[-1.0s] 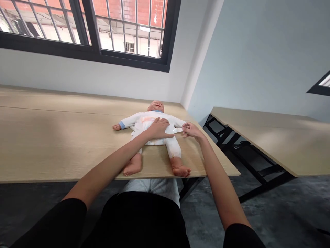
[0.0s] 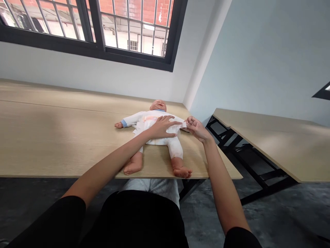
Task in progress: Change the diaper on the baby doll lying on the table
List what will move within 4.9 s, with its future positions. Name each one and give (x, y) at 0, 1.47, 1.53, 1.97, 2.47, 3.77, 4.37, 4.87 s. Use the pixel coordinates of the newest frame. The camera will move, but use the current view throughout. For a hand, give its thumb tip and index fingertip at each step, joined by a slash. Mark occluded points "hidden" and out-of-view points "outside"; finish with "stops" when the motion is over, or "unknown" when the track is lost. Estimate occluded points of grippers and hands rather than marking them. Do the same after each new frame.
left hand: (176, 135)/(181, 125) (168, 130)/(172, 121) (167, 129)/(171, 121) (142, 120)/(142, 119) (135, 133)/(135, 131) (133, 122)/(132, 118) (138, 118)/(138, 112) (145, 121)/(149, 116)
right hand: (186, 125)/(190, 123) (162, 123)/(167, 121) (162, 123)/(165, 121) (169, 113)/(167, 115) (169, 115)/(167, 119) unknown

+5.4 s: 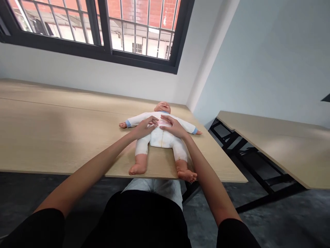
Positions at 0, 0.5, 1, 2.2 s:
left hand: (157, 127)/(159, 124) (158, 127)/(159, 130) (157, 128)/(161, 126) (155, 141)/(150, 138)
right hand: (159, 128)/(159, 118) (168, 125)/(168, 125) (166, 124)/(168, 125) (173, 142)/(176, 144)

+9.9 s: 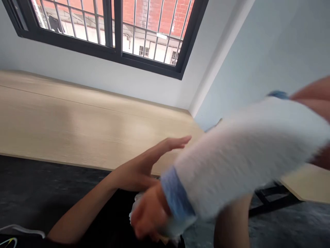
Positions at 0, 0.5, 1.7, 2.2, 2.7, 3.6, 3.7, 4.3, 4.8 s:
baby doll in white outfit: hidden (177, 124) (162, 131) stops

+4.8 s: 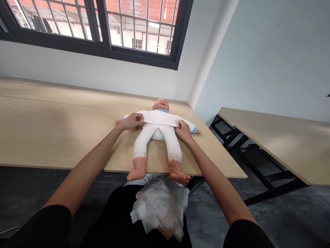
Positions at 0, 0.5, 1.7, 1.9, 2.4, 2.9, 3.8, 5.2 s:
left hand: (145, 124)/(141, 124) (143, 123)/(138, 123) (147, 130)/(145, 125) (149, 129)/(144, 127) (146, 125)/(141, 125) (147, 124)/(142, 126) (149, 127)/(144, 127) (155, 126)/(156, 121)

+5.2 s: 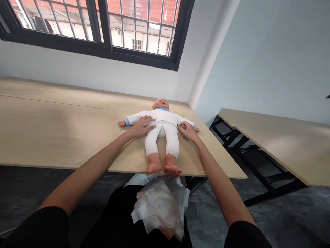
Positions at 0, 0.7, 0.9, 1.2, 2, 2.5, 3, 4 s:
white patterned diaper: (161, 206) (162, 206) (164, 204) (177, 204) (168, 195) (163, 211) (157, 225) (160, 218)
left hand: (156, 126)/(156, 121) (155, 204)/(154, 208) (156, 223)/(165, 198) (170, 215)/(174, 186) (151, 200)/(162, 187) (156, 218)/(173, 195) (161, 221)/(177, 206) (155, 216)/(162, 213)
right hand: (179, 127)/(180, 128) (186, 232)/(171, 202) (180, 210)/(166, 201) (192, 187)/(182, 183) (192, 142)/(192, 139) (162, 187)/(155, 185) (169, 208)/(168, 188) (208, 168)/(208, 169)

